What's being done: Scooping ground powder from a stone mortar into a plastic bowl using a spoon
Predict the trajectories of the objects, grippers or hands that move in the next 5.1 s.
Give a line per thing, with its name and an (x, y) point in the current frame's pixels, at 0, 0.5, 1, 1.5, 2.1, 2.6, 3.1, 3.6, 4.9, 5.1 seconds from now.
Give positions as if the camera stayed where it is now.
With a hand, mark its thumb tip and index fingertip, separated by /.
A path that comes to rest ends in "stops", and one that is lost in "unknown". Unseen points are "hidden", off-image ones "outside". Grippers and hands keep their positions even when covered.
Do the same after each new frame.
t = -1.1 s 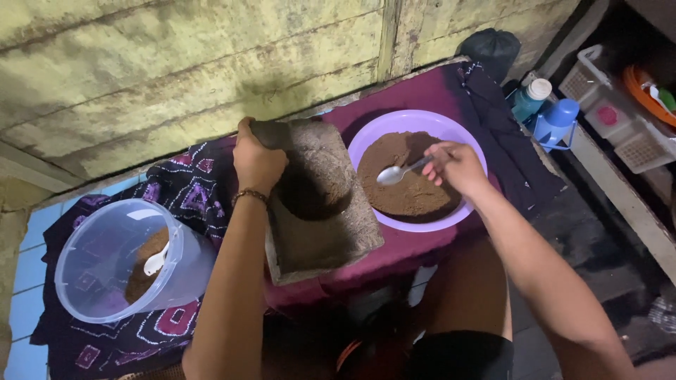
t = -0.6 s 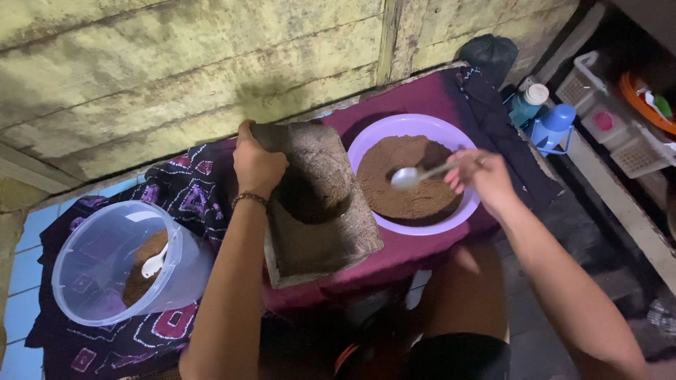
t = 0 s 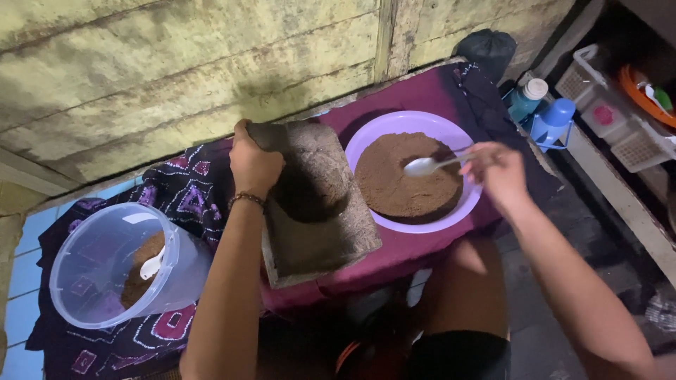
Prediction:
metal spoon: (434, 164) (432, 140) (404, 165) (389, 179) (415, 160) (452, 144) (444, 170) (433, 197) (399, 190) (417, 166)
right hand: (479, 150)/(466, 153) (466, 132)/(454, 134) (435, 145)/(425, 150) (426, 159)/(414, 160) (452, 148)/(440, 154) (488, 134)/(474, 137) (483, 158)/(471, 155) (467, 169)/(456, 170) (434, 167)/(424, 169) (456, 151)/(444, 152)

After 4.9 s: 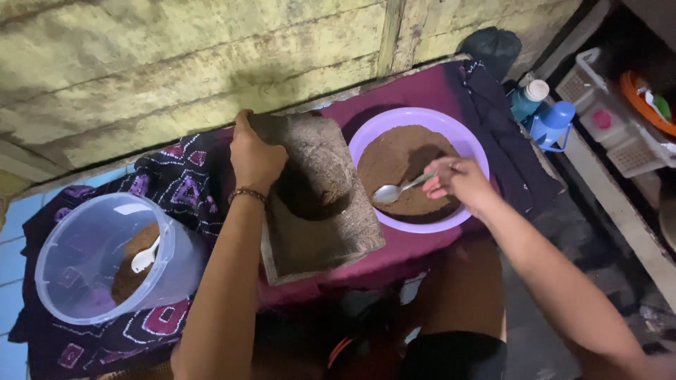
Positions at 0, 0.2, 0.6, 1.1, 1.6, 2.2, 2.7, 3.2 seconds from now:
metal spoon: (401, 188) (420, 164) (427, 169) (452, 141) (401, 163) (453, 124) (440, 164) (443, 199)
right hand: (439, 166)/(428, 167) (462, 150)/(449, 150) (470, 154)/(459, 153) (495, 138)/(479, 130) (435, 148)/(425, 147) (497, 122)/(484, 124) (474, 171)/(466, 171) (491, 222)/(480, 218)

